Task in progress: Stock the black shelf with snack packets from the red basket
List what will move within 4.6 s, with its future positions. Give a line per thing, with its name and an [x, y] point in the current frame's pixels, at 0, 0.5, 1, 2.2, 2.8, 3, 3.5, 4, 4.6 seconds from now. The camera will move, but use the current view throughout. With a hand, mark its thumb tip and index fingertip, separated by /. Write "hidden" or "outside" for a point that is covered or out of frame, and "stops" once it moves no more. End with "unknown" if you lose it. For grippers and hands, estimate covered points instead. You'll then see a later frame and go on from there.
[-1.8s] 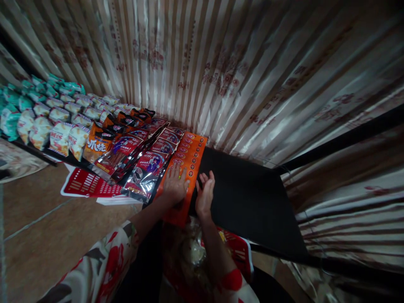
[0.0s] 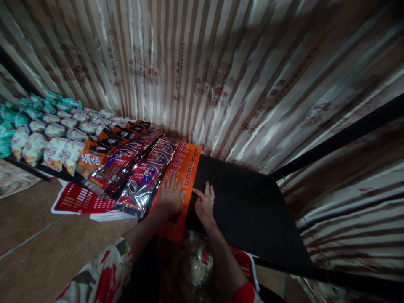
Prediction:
right hand: [199, 199]/[191, 189] [200, 200]/[191, 189] [203, 194]/[198, 184] [202, 184]/[199, 173] [202, 176]/[200, 165] [202, 174]/[201, 164] [203, 172]/[203, 161] [203, 170]/[203, 160] [223, 229]/[218, 215]

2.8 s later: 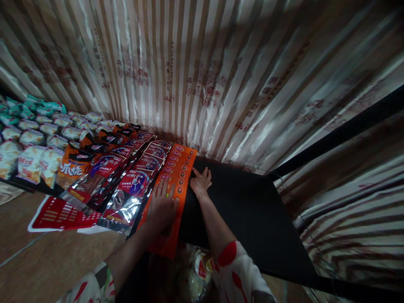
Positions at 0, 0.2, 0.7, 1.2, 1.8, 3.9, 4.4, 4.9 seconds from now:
right hand: [195, 180]/[193, 168] [196, 178]/[194, 167] [197, 176]/[196, 164] [197, 173]/[197, 162] [219, 241]/[213, 225] [191, 251]/[187, 245] [201, 278]/[198, 270] outside/[218, 285]

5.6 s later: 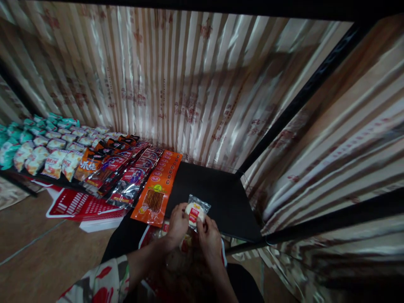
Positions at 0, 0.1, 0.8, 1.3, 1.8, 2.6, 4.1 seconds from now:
round white pastry in clear wrapper with red label: [196, 212] [196, 208] [194, 185] [192, 173] [190, 166] [189, 162] [189, 161]
left hand: [184, 214]/[190, 207] [185, 210]/[190, 203] [190, 190]/[188, 185] [192, 178]/[190, 174] [190, 172]/[190, 169] [189, 169]/[189, 165] [188, 170]/[190, 165]
right hand: [201, 219]/[200, 216] [201, 214]/[201, 211] [198, 189]/[198, 187] [196, 177]/[197, 175] [193, 170]/[196, 168] [193, 166]/[195, 163] [194, 166]/[193, 165]

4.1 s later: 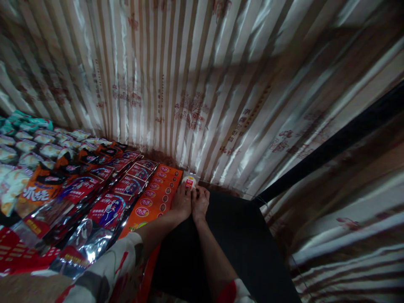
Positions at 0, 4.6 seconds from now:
left hand: [188, 197]/[191, 188] outside
right hand: [195, 190]/[195, 187] outside

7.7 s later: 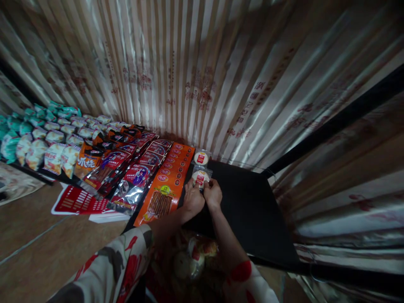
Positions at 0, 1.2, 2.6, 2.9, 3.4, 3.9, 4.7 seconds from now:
round white pastry in clear wrapper with red label: [201, 178] [200, 165] stops
left hand: [198, 193]/[198, 184] [199, 177]/[197, 169] [205, 180]/[204, 177] [207, 193]/[207, 191] [209, 220]/[211, 218] [175, 208]/[182, 199] [129, 181]/[133, 173]
right hand: [207, 182]/[208, 180] [206, 168]/[207, 167] [209, 176]/[210, 171] [212, 188]/[211, 182] [214, 212]/[211, 203] [189, 192]/[189, 186] [151, 168]/[158, 165]

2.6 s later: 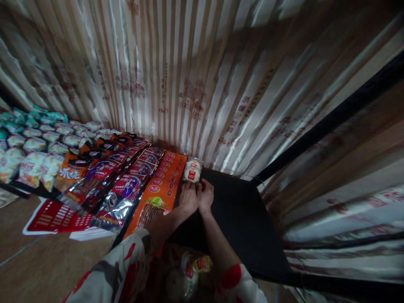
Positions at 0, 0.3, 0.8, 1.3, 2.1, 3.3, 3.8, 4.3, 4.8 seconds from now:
left hand: [197, 190]/[196, 186] [199, 203]/[199, 201] [202, 233]/[204, 231] [166, 221]/[174, 211] [116, 193]/[121, 184] [134, 200]/[133, 182] [133, 200]/[133, 182] [135, 198]/[132, 181] [147, 221]/[152, 206]
right hand: [201, 185]/[202, 180] [204, 198]/[203, 192] [207, 223]/[204, 213] [181, 204]/[181, 196] [141, 178]/[149, 175] [142, 176]/[149, 170] [141, 177]/[147, 170] [146, 179]/[151, 171] [171, 205]/[173, 195]

